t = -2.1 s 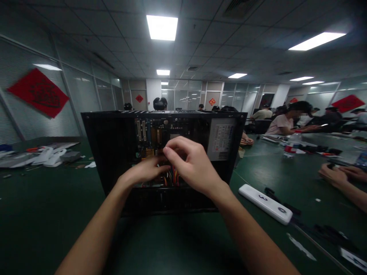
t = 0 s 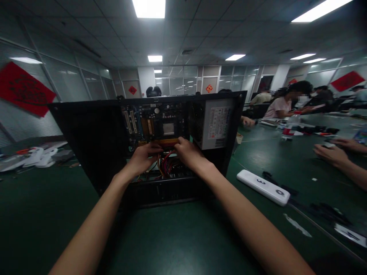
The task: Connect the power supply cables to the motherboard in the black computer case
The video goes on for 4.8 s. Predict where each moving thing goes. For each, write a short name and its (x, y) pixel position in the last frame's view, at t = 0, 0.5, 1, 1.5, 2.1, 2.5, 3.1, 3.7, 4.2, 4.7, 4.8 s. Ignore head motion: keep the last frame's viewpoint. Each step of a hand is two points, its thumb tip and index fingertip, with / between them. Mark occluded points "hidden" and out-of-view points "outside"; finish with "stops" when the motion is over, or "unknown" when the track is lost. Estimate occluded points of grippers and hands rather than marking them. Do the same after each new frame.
right hand: (178, 149)/(176, 151) (177, 154)/(177, 154) (176, 154)/(176, 154) (176, 155)/(177, 154) (176, 157)/(177, 156) (174, 158)/(173, 158) (174, 156)/(172, 155) (173, 155)/(172, 155) (173, 155)/(172, 154) (175, 156)/(174, 154) (176, 156)/(174, 155)

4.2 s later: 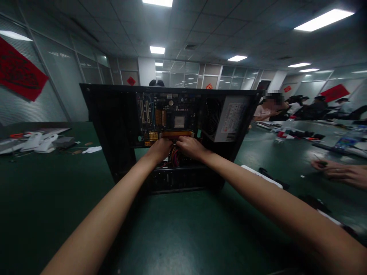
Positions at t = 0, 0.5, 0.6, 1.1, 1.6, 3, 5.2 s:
black computer case: (171, 140) (171, 140) (171, 140) (171, 140) (171, 140) (173, 145) (120, 155)
left hand: (173, 146)/(173, 148) (173, 146)/(173, 148) (173, 146)/(173, 148) (173, 146)/(173, 149) (174, 146)/(172, 149) (174, 168)/(164, 172) unknown

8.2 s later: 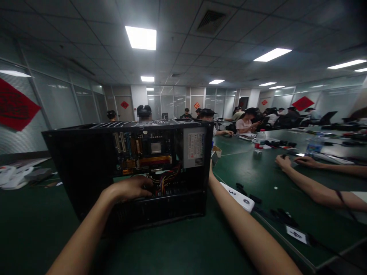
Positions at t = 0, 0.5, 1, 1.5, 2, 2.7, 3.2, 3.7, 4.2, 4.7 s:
multicolored power cable bundle with black connector: (164, 183) (153, 180) (146, 177) (152, 175) (150, 173) (152, 171) (151, 169) (149, 171) (149, 179) (154, 182)
left hand: (151, 194)/(154, 189) (145, 174)/(146, 170) (144, 161)/(147, 157) (146, 166)/(148, 153) (144, 163)/(146, 151) (147, 157)/(147, 148) (146, 160)/(147, 148) (140, 163)/(146, 151) (144, 166)/(150, 160) unknown

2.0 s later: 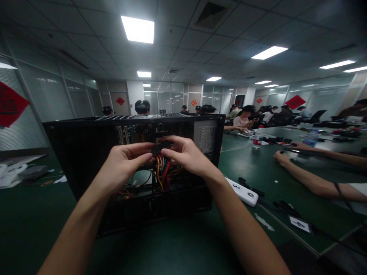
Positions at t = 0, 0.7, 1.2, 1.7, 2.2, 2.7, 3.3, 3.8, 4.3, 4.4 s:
multicolored power cable bundle with black connector: (163, 166) (165, 164) (163, 162) (160, 165) (157, 173) (160, 177) stops
left hand: (158, 155)/(156, 144) (160, 149)/(157, 141) (159, 152)/(157, 141) (152, 156)/(156, 144) (152, 160)/(157, 154) unknown
right hand: (161, 153)/(156, 143) (162, 147)/(158, 138) (161, 146)/(159, 136) (157, 147)/(154, 139) (162, 159)/(152, 155) (168, 168)/(166, 168) (166, 169)/(165, 168) stops

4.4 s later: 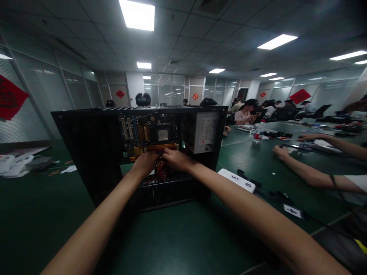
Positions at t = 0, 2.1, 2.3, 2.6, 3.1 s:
right hand: (167, 160)/(165, 160) (174, 159)/(171, 160) stops

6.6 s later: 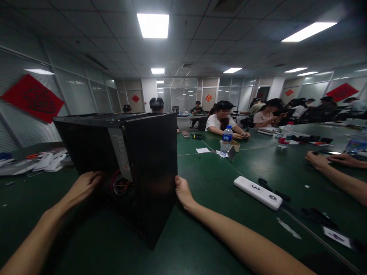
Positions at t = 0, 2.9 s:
black computer case: (126, 168) (154, 160)
multicolored power cable bundle with black connector: (119, 183) (175, 171)
left hand: (104, 175)/(106, 177) (162, 177)/(169, 169)
right hand: (176, 175)/(169, 183) (238, 120)/(226, 127)

